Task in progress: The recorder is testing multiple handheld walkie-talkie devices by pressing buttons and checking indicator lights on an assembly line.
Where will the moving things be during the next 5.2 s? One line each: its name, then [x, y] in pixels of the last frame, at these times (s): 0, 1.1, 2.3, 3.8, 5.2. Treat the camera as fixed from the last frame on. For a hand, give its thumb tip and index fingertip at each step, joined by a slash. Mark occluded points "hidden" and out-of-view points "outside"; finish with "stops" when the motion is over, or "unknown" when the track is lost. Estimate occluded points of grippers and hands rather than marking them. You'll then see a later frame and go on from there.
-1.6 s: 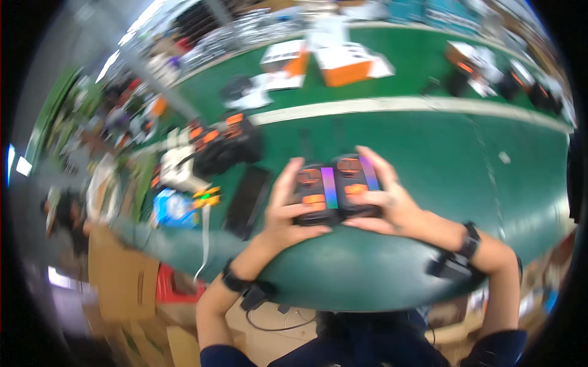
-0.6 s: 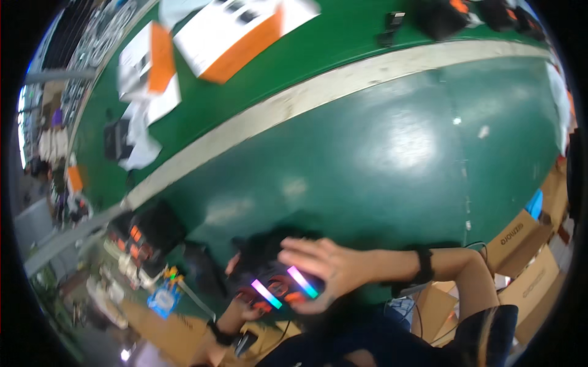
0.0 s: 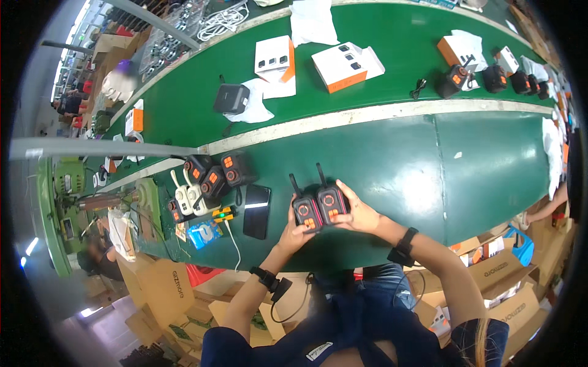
black walkie-talkie speaker with orange buttons: [307, 213] [346, 196] [424, 178] hidden hidden
black walkie-talkie speaker with orange buttons: [333, 204] [387, 206] [460, 186] stops
left hand: [317, 232]/[314, 215] [348, 199]/[336, 190] [423, 187]/[408, 171] [504, 151]/[488, 138] [496, 162]/[487, 152]
right hand: [332, 226]/[327, 214] [360, 210]/[360, 195] [495, 166]/[499, 149] unknown

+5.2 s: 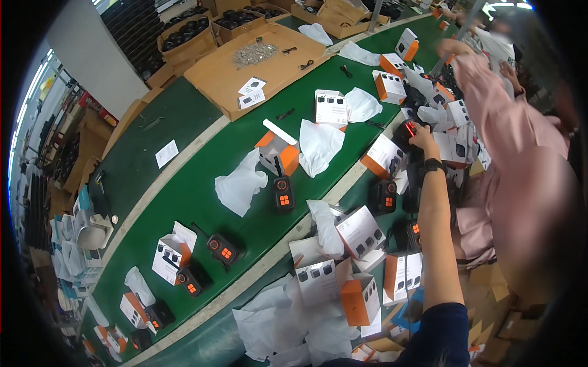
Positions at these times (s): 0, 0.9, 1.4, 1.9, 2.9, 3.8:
left hand: [231, 352]/[206, 357] outside outside outside outside outside
right hand: [411, 144]/[410, 122] [389, 124]/[390, 106] [207, 313]/[183, 287] outside outside outside

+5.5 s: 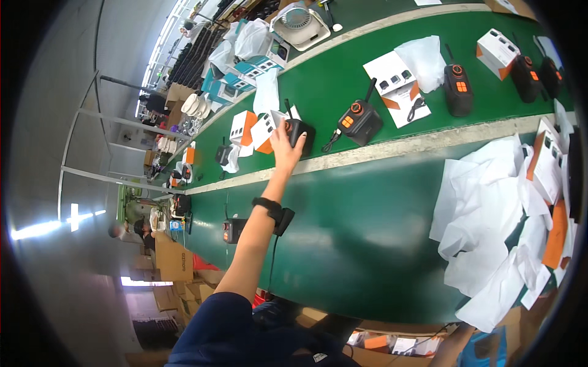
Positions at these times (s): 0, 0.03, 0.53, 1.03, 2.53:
black walkie-talkie speaker with orange buttons: [235, 230] [235, 230] [238, 231] [236, 228] [201, 222]
left hand: [305, 136]/[283, 119] [304, 139]/[280, 121] [235, 226]/[211, 217] [241, 230]/[221, 217] [210, 225]/[207, 215]

